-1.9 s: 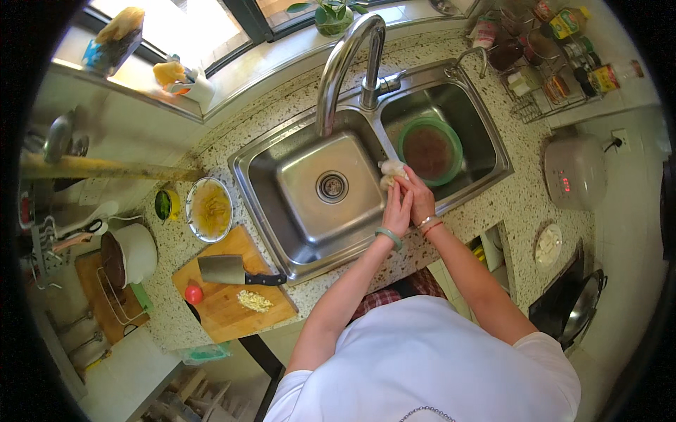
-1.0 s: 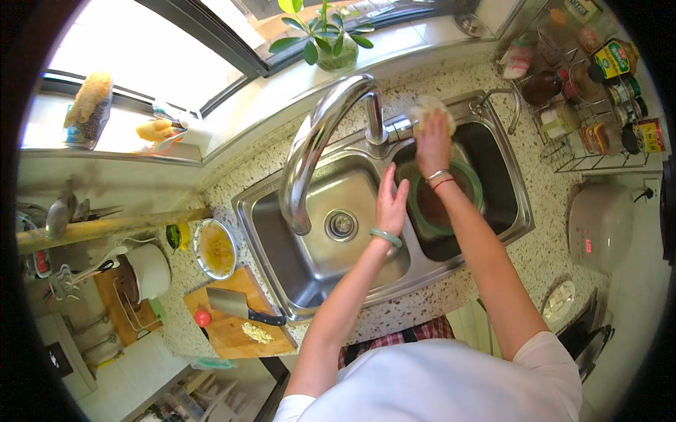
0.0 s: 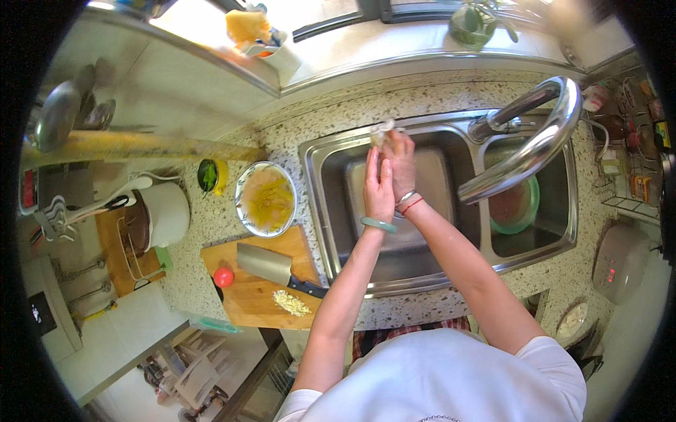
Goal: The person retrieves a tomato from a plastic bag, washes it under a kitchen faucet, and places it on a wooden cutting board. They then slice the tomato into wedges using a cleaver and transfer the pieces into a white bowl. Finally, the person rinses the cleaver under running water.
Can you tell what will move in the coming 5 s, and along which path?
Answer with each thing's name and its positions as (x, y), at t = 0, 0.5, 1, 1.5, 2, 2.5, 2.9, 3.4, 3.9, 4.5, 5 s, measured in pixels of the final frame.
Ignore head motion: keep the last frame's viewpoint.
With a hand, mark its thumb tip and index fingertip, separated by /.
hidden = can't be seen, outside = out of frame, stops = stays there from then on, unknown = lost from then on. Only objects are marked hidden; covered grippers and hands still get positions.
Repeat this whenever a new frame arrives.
off-white dishcloth: (384, 133) (318, 206) (386, 272) (482, 271) (484, 286) stops
pull-out dish rack drawer: hidden hidden hidden hidden (488, 359) (488, 359) (484, 365) (491, 360) (475, 377) (480, 390) (480, 390)
left hand: (386, 161)/(375, 148) (342, 234)/(324, 215) (397, 288)/(397, 270) (468, 292)/(477, 273) (472, 314)/(477, 306) (482, 366)/(484, 359) (495, 385)/(495, 375) (496, 378)/(494, 372) (472, 381)/(468, 381) (464, 387)/(458, 387) (478, 390)/(475, 390)
right hand: (378, 156)/(378, 141) (327, 225)/(323, 208) (389, 290)/(388, 278) (467, 292)/(475, 276) (491, 354)/(489, 344) (487, 398)/(493, 387) (484, 395)/(494, 384) (487, 397)/(493, 388) (470, 409)/(463, 401) (492, 383)/(487, 378) (501, 347)/(491, 351)

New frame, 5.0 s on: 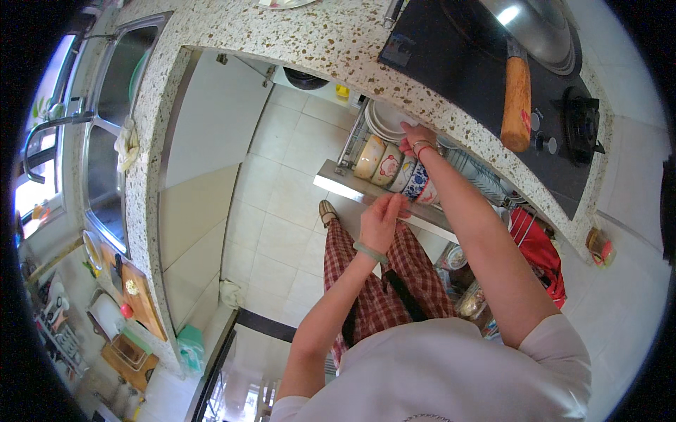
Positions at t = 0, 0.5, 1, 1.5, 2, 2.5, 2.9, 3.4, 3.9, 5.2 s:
pull-out dish rack drawer: (423, 190) (423, 190) (423, 190) (423, 190) (423, 190) (423, 190) (423, 190) (423, 190) (449, 194) hidden
large white bowl: (387, 122) (387, 122) (381, 122) (378, 127) (376, 132) (352, 145) (370, 151) (368, 166) (353, 170) (138, 270)
small white bowl: (391, 117) (397, 119) (425, 150) (433, 165) (432, 164) (392, 125) (391, 122) (391, 117) (391, 117) hidden
left hand: (397, 197)/(404, 202) (375, 142)/(375, 140) (380, 125)/(361, 124) (365, 126)/(356, 122) (356, 140)/(339, 124) (329, 158)/(310, 139) (346, 176)/(328, 150) (346, 194)/(325, 166) (339, 197)/(317, 173) (157, 285)/(158, 275)
right hand: (403, 122)/(401, 141) (410, 127)/(408, 135) (432, 171)/(429, 172) (439, 183)/(435, 183) (432, 181)/(432, 184) (395, 134)/(391, 143) (386, 139)/(389, 137) (404, 127)/(394, 133) (393, 199)/(386, 207) (150, 253)/(151, 241)

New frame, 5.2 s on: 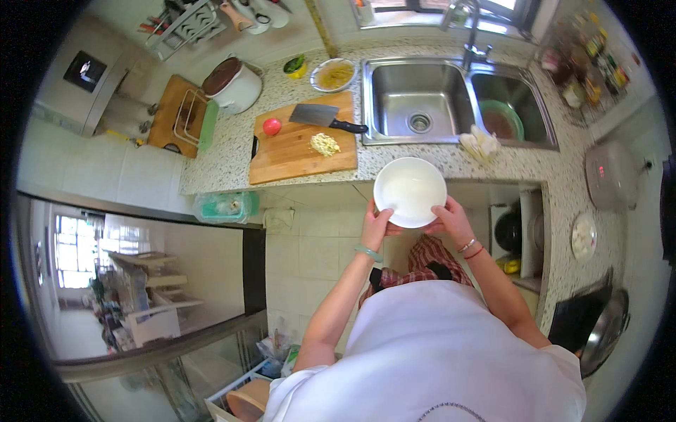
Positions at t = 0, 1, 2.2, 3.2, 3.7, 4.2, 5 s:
large white bowl: (410, 192) (240, 155) (233, 152) stops
black-handled cleaver: (322, 116) (324, 119) (301, 126) (282, 138) (275, 137) (269, 135) (270, 134)
red tomato: (271, 127) (271, 127) (274, 128) (266, 140) stops
left hand: (390, 210)/(382, 198) (246, 175)/(243, 174) (287, 137)/(277, 122) (279, 151)/(272, 138) (274, 141)/(271, 139) stops
right hand: (432, 207)/(430, 197) (356, 137)/(358, 126) (316, 152)/(319, 161) (298, 161)/(299, 155) (295, 157)/(296, 149) (294, 155)/(295, 152) (292, 150)/(294, 150)

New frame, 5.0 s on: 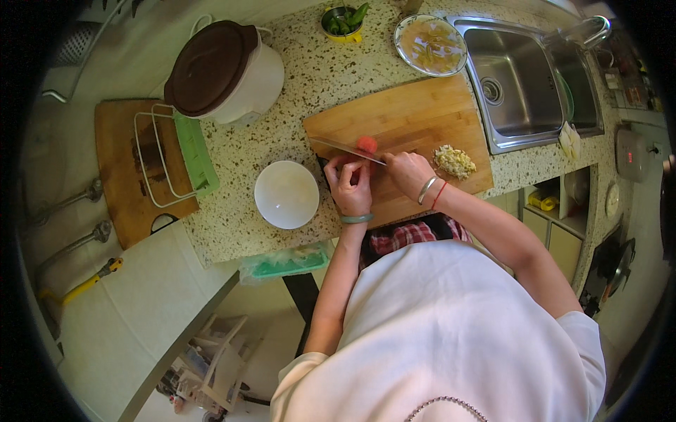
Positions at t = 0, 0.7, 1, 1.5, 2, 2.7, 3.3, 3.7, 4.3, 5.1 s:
black-handled cleaver: (351, 151) (374, 153) (384, 170) (353, 155) (373, 142) (378, 153) (376, 166) (359, 155) (383, 161) (360, 157)
left hand: (365, 164)/(360, 163) (362, 166)/(355, 165) (363, 167)/(358, 166) (366, 168)/(360, 168) (364, 175)/(353, 166) (373, 174)/(346, 154) stops
right hand: (393, 168)/(393, 165) (409, 177)/(405, 169) (418, 190)/(415, 184) (395, 178)/(394, 173) (404, 171)/(406, 167) (409, 178)/(406, 174) (421, 189)/(410, 176) (404, 178)/(402, 173) (417, 182)/(410, 174) (405, 181)/(403, 175)

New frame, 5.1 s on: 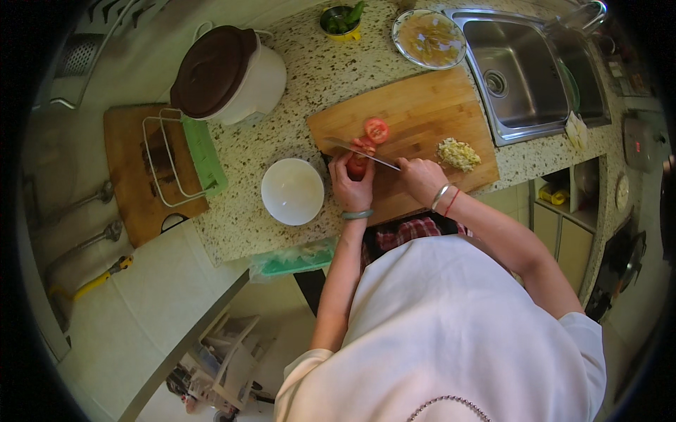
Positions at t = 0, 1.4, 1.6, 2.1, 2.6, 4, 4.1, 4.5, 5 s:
black-handled cleaver: (364, 153) (365, 157) (388, 162) (387, 157) (375, 151) (383, 173) (379, 172) (355, 157) (363, 156)
right hand: (410, 176)/(408, 170) (411, 179)/(409, 174) (428, 185)/(425, 180) (422, 180)/(420, 176) (414, 174)/(413, 171) (423, 193)/(415, 180) (421, 193)/(413, 181) (401, 181)/(399, 173) (407, 179)/(404, 175)

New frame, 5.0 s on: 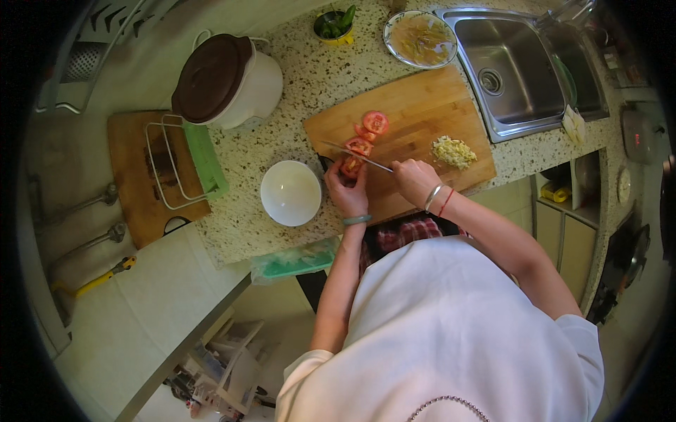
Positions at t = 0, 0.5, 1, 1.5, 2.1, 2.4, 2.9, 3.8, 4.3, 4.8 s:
black-handled cleaver: (359, 156) (391, 165) (408, 159) (406, 158) (358, 222) (345, 237) (395, 152) (383, 162) (382, 169) (375, 161)
small tomato scrap: hidden hidden hidden (352, 143) (329, 239) (318, 256) hidden hidden hidden hidden
left hand: (362, 165)/(340, 159) (363, 173)/(343, 162) (360, 164)/(349, 150) (354, 144)/(349, 139) (324, 242)/(321, 236) (309, 261)/(308, 259) (372, 173)/(347, 161) (367, 166)/(346, 156) (365, 164)/(345, 156) (365, 161)/(349, 154)
right hand: (403, 178)/(400, 174) (420, 186)/(427, 187) (432, 186)/(436, 187) (430, 185)/(432, 185) (395, 220)/(387, 213) (378, 235)/(373, 228) (422, 179)/(428, 183) (418, 182)/(413, 173) stops

